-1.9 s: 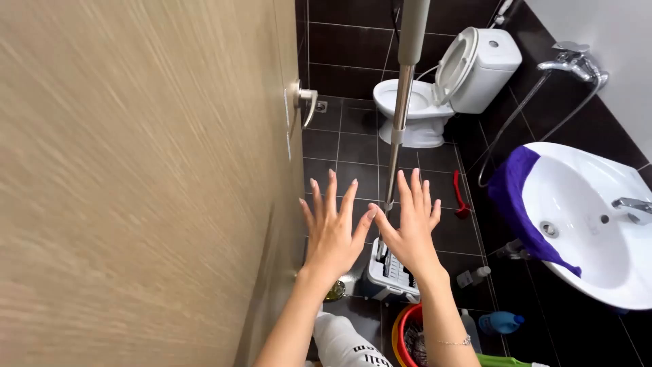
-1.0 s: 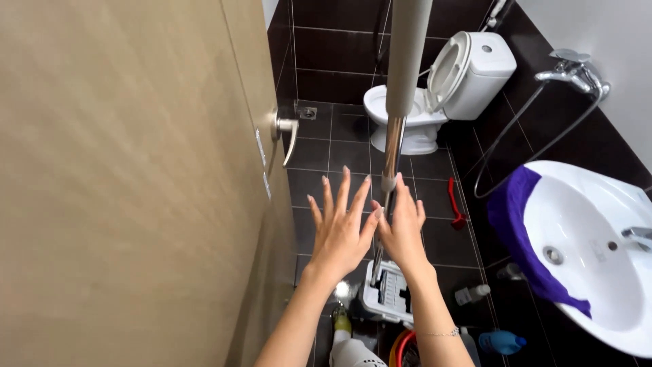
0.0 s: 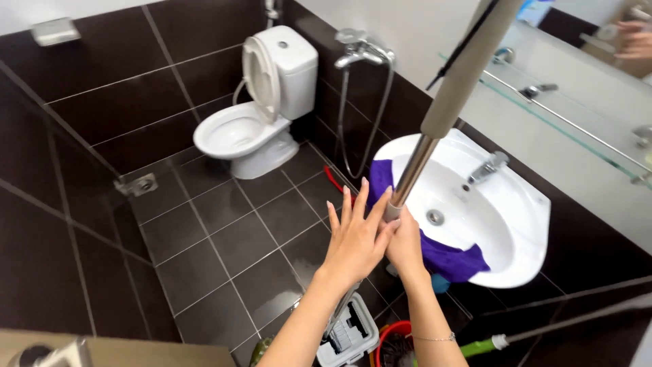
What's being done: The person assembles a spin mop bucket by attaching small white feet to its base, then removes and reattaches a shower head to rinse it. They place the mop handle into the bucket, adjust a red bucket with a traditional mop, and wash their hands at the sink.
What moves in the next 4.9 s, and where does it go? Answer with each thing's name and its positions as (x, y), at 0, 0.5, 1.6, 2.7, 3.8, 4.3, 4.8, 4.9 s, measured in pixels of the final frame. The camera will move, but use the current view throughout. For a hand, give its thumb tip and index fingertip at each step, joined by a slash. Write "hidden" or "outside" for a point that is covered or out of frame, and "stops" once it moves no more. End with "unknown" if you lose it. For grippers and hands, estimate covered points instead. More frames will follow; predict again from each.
flat mop with steel pole: (394, 209) (400, 220) (457, 274) outside outside outside stops
left hand: (396, 225)/(390, 190) (391, 221)/(392, 194) (426, 210)/(436, 193) (385, 258)/(415, 264) (314, 240)/(339, 244) (308, 217)/(329, 226) (312, 238)/(330, 243) (313, 245)/(329, 249)
right hand: (373, 216)/(381, 211) (382, 218)/(384, 220) (439, 234)/(430, 244) (396, 308)/(381, 315) (313, 341)/outside (289, 281)/(284, 297) (299, 273)/(301, 281) (301, 276)/(304, 284)

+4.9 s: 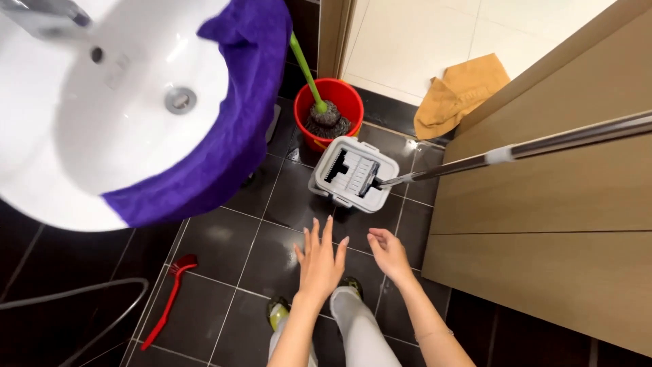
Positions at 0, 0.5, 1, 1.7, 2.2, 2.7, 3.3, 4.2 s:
white and blue mop bucket: (354, 175) (354, 175) (359, 175) (356, 175) (361, 174) (360, 174) (364, 174) (372, 190)
left hand: (346, 241)/(329, 219) (327, 232)/(318, 216) (322, 193)/(318, 181) (321, 197)/(311, 187) (330, 195)/(313, 178) (334, 183)/(316, 163) (342, 201)/(322, 181) (349, 221)/(344, 219)
right hand: (370, 236)/(370, 230) (339, 233)/(341, 227) (337, 193)/(339, 194) (343, 189)/(343, 194) (370, 189)/(374, 193) (351, 202)/(380, 198) (386, 198)/(396, 178) (387, 213)/(397, 207)

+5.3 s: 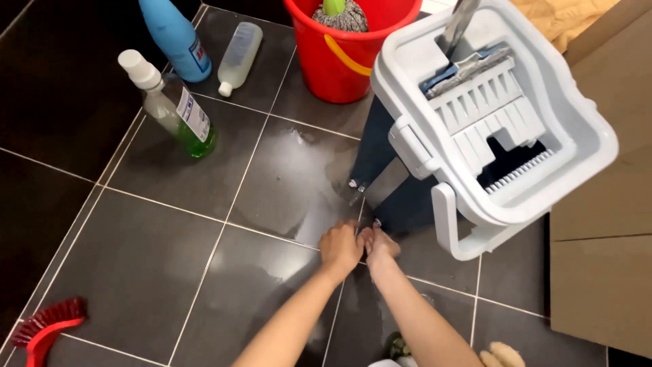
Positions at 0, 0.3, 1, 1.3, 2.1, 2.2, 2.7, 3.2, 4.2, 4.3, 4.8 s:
small white drain plug: (377, 222) (376, 224) (373, 223) (359, 221) (346, 229) (345, 227) (334, 241) (372, 253) (386, 228) (383, 227) (379, 226)
left hand: (364, 233)/(357, 227) (360, 234)/(356, 227) (362, 229)/(356, 222) (357, 222)/(350, 220) (332, 240)/(324, 232) (330, 242)/(324, 233) (322, 256)/(314, 248) (355, 254)/(352, 249) (369, 207)/(367, 200) (368, 203)/(365, 195) (362, 190)/(361, 190)
right hand: (375, 222)/(373, 225) (372, 221)/(371, 225) (368, 224)/(365, 227) (368, 223)/(364, 227) (340, 228)/(337, 234) (341, 228)/(337, 233) (330, 246)/(333, 254) (371, 258)/(374, 263) (385, 234)/(386, 237) (382, 232)/(384, 236) (378, 229)/(382, 236)

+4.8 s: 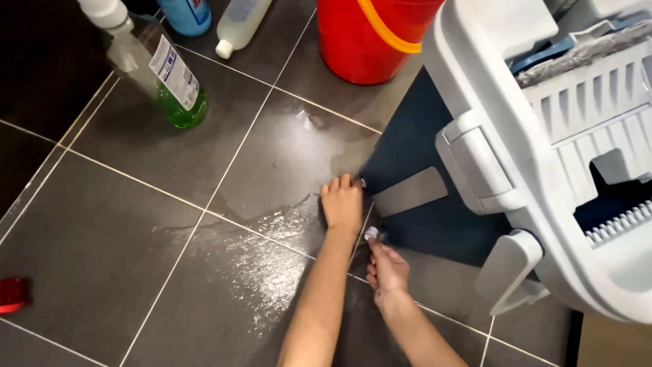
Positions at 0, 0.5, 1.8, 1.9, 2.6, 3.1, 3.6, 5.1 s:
small white drain plug: (372, 233) (373, 236) (377, 252) (378, 251) (379, 248) (383, 245) (376, 250) hidden
small white drain plug: (362, 182) (362, 184) (350, 242) (352, 242) (350, 250) (366, 256) (364, 257) hidden
left hand: (358, 188)/(357, 188) (355, 185)/(356, 187) (345, 258)/(343, 255) (347, 260)/(345, 256) (345, 265)/(344, 261) (360, 265)/(356, 259) (358, 266)/(355, 261) (241, 280)/(239, 281)
right hand: (370, 237)/(373, 245) (370, 241)/(374, 249) (377, 264)/(379, 270) (376, 263)/(380, 267) (378, 263)/(381, 262) (384, 257)/(388, 255) (380, 265)/(383, 259) (280, 237)/(277, 230)

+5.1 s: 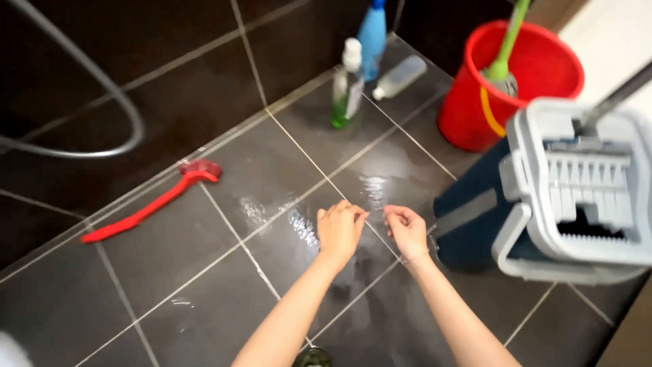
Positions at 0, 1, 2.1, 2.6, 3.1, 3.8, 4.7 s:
left hand: (366, 215)/(363, 216) outside unknown
right hand: (387, 210)/(385, 207) outside unknown

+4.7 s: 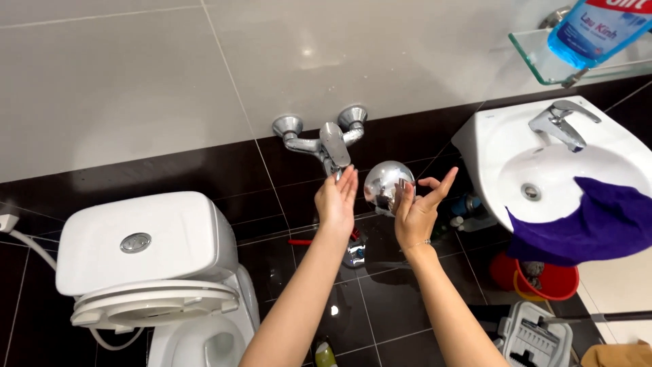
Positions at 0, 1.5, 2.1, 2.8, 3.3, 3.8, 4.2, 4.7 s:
chrome shower head: (388, 187) (445, 240) (495, 314) (535, 362) outside outside (517, 363) (531, 366)
left hand: (331, 176)/(339, 174) (438, 237)/(437, 256) (495, 302)/(483, 290) (553, 350)/(538, 342) (555, 363)/(540, 358) (546, 360)/(531, 353) (539, 353)/(522, 346) (544, 358)/(529, 349)
right hand: (407, 183)/(456, 173) (460, 246)/(505, 247) (498, 313)/(499, 311) (536, 362)/(536, 358) outside outside outside (506, 359)/(505, 356)

